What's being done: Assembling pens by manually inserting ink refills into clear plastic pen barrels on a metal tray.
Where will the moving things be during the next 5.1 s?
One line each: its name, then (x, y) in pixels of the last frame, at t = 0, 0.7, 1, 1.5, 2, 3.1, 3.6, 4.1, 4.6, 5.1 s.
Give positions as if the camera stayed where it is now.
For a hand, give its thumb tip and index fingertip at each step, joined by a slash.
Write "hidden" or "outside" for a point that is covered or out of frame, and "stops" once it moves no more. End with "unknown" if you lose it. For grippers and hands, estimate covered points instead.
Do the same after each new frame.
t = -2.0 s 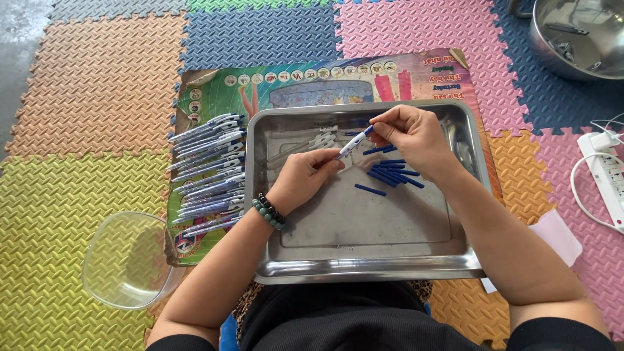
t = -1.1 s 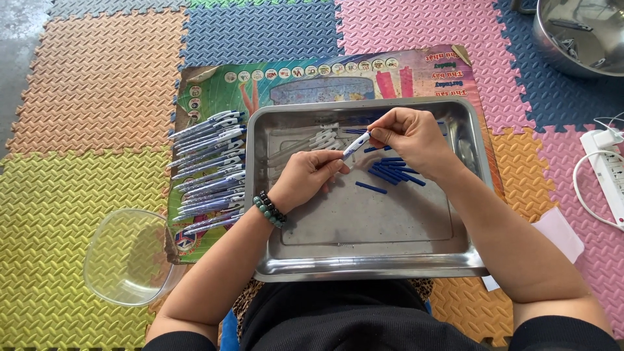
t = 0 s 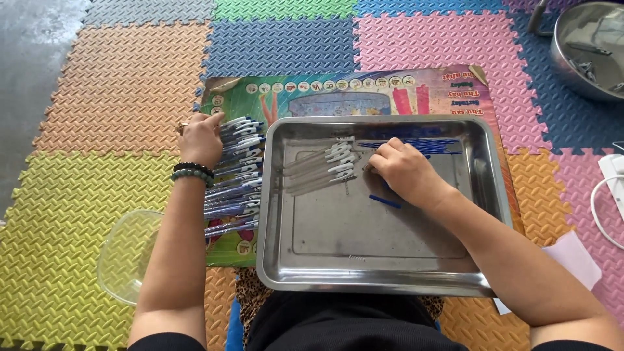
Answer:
clear pen barrel with white clip: hidden (323, 146) (324, 148) (347, 172) (350, 172) (336, 176) (339, 174) (323, 143) (314, 122) (329, 206)
blue ink refill: hidden hidden hidden hidden hidden (383, 133) (388, 134) (394, 124) (388, 131) (385, 134)
left hand: (219, 129)/(225, 117) (312, 150)/(313, 147) (314, 153)/(314, 151) (336, 181)/(340, 173) (339, 188)/(346, 172) (332, 179)/(345, 157) (334, 178)/(348, 156) (320, 148)/(323, 121) (311, 130)/(315, 103) (336, 212)/(341, 202)
right hand: (369, 166)/(372, 165) (384, 148)/(384, 141) (388, 142)/(389, 138) (381, 151)/(380, 145) (376, 153)/(371, 147) (415, 124)/(414, 125) (420, 122)/(421, 121) (426, 120)/(429, 121) (421, 126)/(421, 127) (417, 129)/(418, 130)

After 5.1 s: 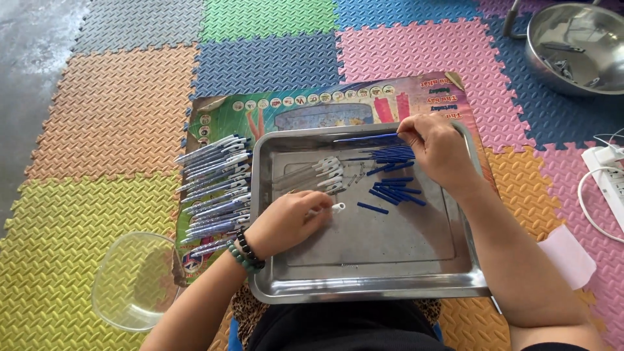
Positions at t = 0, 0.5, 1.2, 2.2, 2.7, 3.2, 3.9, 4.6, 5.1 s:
clear pen barrel with white clip: (318, 211) (307, 146) (324, 206) (309, 168) (298, 115) (316, 142) (324, 175) (339, 187) (329, 187)
blue ink refill: (370, 137) (368, 138) (366, 141) (365, 135) (391, 122) (405, 123) (390, 146) (361, 167) hidden
left hand: (324, 216)/(329, 206) (310, 156)/(314, 134) (325, 220)/(332, 204) (307, 174)/(316, 167) (303, 131)/(310, 121) (313, 154)/(320, 124) (321, 185)/(331, 163) (333, 194)/(345, 170) (329, 193)/(335, 173)
right hand: (400, 132)/(400, 132) (399, 134)/(401, 134) (394, 136)/(396, 133) (398, 131)/(398, 130) (435, 121)/(435, 114) (452, 123)/(455, 117) (433, 133)/(433, 129) (368, 161)/(364, 157) (378, 214)/(381, 209)

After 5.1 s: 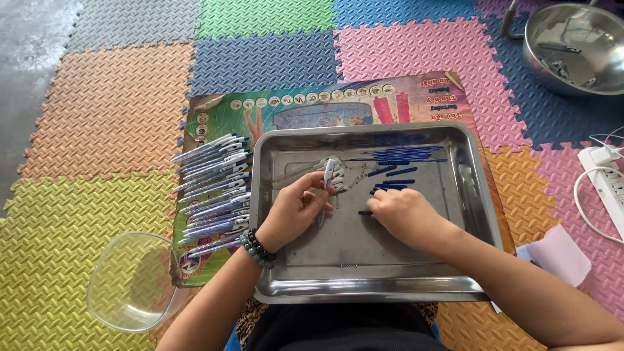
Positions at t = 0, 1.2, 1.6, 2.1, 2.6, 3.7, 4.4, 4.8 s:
clear pen barrel with white clip: (326, 189) (337, 193) (334, 189) (333, 191) (334, 190) (211, 141) (216, 152) (216, 152)
short blue pen plunger: (369, 213) (363, 167) (363, 169) (360, 174) (361, 176) hidden hidden hidden
left hand: (325, 195)/(331, 175) (327, 198)/(340, 179) (324, 196)/(339, 178) (324, 194)/(339, 178) (324, 195)/(339, 183) (209, 143)/(219, 134) (308, 203)/(311, 186) (312, 199)/(319, 184)
right hand: (374, 215)/(378, 210) (374, 162)/(367, 156) (377, 165)/(370, 161) (365, 172)/(363, 173) (367, 173)/(366, 172) (348, 199)/(352, 195) (381, 153)/(377, 141) (386, 152)/(386, 137)

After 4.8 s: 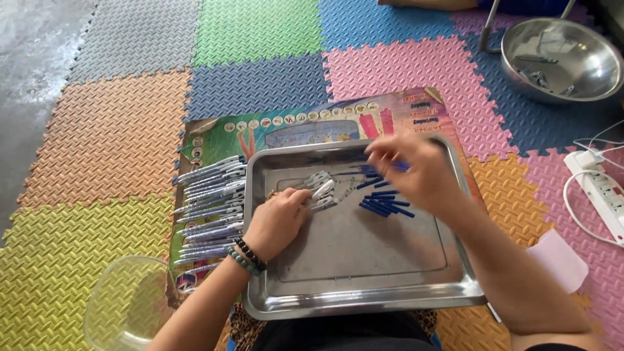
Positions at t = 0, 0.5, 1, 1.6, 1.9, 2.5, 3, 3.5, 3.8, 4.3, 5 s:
clear pen barrel with white clip: (312, 198) (332, 215) (333, 214) (326, 208) (324, 208) (324, 207) (321, 202) (324, 211) (326, 211) (311, 202) (322, 203)
blue ink refill: hidden hidden hidden hidden (390, 166) (382, 147) (351, 164) (354, 164) (339, 190) hidden hidden
short blue pen plunger: hidden hidden hidden hidden hidden hidden hidden hidden hidden (367, 182) (347, 169)
left hand: (304, 211)/(310, 196) (331, 231)/(336, 192) (333, 230)/(334, 193) (327, 219)/(326, 179) (325, 219)/(323, 179) (324, 219)/(323, 181) (321, 208)/(320, 182) (325, 214)/(328, 189) (327, 215)/(331, 188) (311, 204)/(298, 162) (325, 214)/(322, 180)
right hand: (370, 162)/(369, 148) (346, 187)/(344, 177) (345, 193)/(344, 184) (390, 162)/(392, 158) (405, 176)/(407, 169) (393, 150)/(383, 140) (362, 161)/(358, 155) (355, 161)/(346, 163) (343, 182)/(330, 174) (372, 182)/(376, 177) (358, 170)/(357, 144)

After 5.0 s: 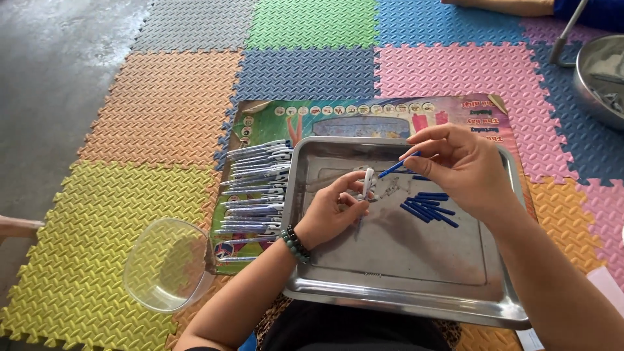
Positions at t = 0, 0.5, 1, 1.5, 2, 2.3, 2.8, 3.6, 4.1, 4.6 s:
clear pen barrel with white clip: (363, 197) (370, 201) (376, 202) (375, 200) (372, 191) (374, 190) (289, 145) (262, 145) (254, 146) (254, 146)
clear pen barrel with white clip: hidden hidden hidden hidden hidden hidden hidden hidden (344, 178) (365, 190)
left hand: (364, 209)/(366, 174) (368, 209)/(374, 179) (370, 212)/(377, 180) (369, 207)/(378, 185) (363, 197)/(371, 182) (365, 197)/(370, 182) (288, 150)/(304, 137) (266, 147)/(267, 128) (340, 183)/(343, 173) (364, 197)/(368, 184)
right hand: (410, 168)/(413, 141) (406, 158)/(409, 149) (407, 158)/(410, 150) (402, 160)/(405, 153) (396, 163)/(395, 163) (394, 166)/(394, 166) (396, 170)/(401, 167) (405, 182)/(401, 173) (415, 163)/(413, 159) (398, 167)/(397, 160)

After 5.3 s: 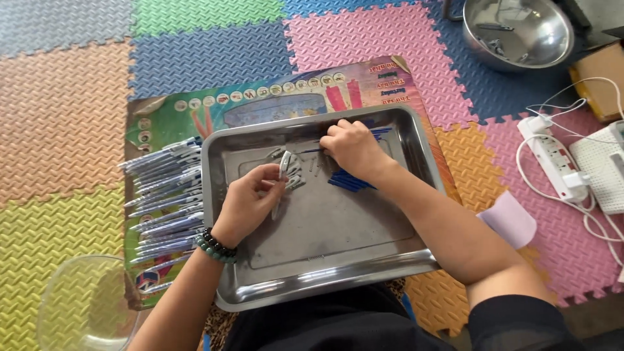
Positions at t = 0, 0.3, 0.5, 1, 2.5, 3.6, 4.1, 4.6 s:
clear pen barrel with white clip: (281, 179) (281, 182) (283, 181) (288, 177) (285, 180) (297, 186) stops
left hand: (280, 188)/(282, 169) (280, 189)/(280, 167) (283, 189)/(283, 166) (288, 186)/(287, 162) (283, 187)/(272, 143) (297, 196)/(301, 165) (297, 197)/(300, 167) (294, 191)/(298, 163)
right hand: (327, 149)/(328, 146) (329, 140)/(331, 137) (326, 148)/(329, 147) (319, 144)/(319, 139) (337, 185)/(340, 180) (317, 144)/(309, 141) stops

